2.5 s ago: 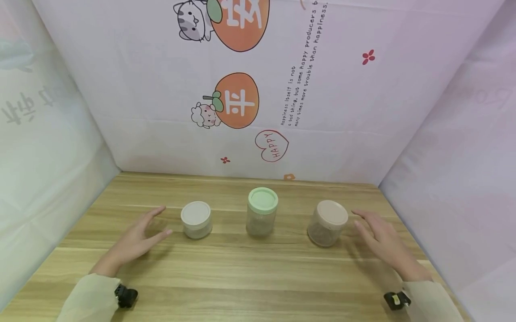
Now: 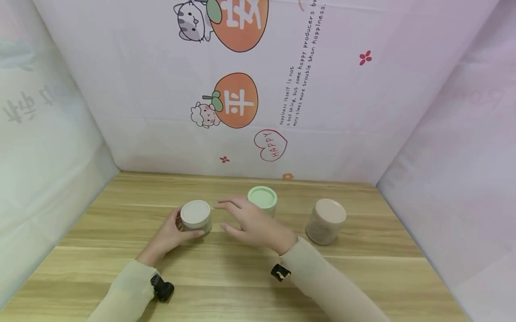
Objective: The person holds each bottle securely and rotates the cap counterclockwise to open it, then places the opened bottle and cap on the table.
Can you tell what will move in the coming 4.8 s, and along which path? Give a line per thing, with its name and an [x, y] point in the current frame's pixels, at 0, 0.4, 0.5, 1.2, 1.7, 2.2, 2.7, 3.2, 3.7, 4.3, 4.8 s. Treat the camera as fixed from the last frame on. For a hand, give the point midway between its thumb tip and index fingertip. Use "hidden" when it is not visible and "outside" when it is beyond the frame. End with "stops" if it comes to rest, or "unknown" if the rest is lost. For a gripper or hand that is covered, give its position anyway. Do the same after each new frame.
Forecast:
right hand: [224, 215] [212, 217] [208, 215] [200, 213] stops

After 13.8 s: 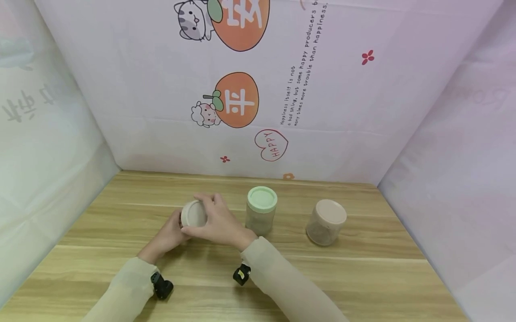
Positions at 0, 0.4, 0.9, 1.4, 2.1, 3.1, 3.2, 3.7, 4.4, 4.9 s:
off-white screw lid: [194, 215] [197, 219] [202, 222] [203, 242] [198, 256] [192, 259] stops
left hand: [202, 218] [197, 218] [199, 218] [201, 218] [201, 219] [202, 218] [202, 218] [201, 216] [205, 205] [219, 199]
right hand: [193, 212] [196, 218] [201, 221] [204, 239] [202, 253] [199, 258] [200, 258] [204, 255] [217, 232] [236, 212]

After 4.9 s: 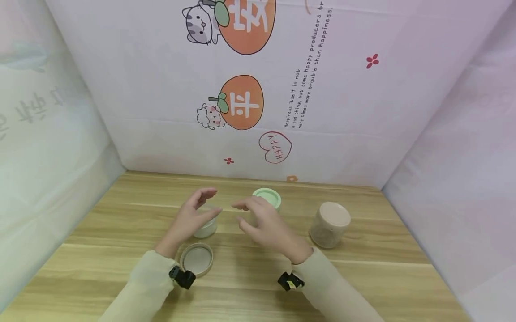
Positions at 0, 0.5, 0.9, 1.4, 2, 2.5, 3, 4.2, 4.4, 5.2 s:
left hand: [224, 200] [245, 205] [260, 209] [266, 208] stops
right hand: [240, 213] [262, 202] [269, 197] stops

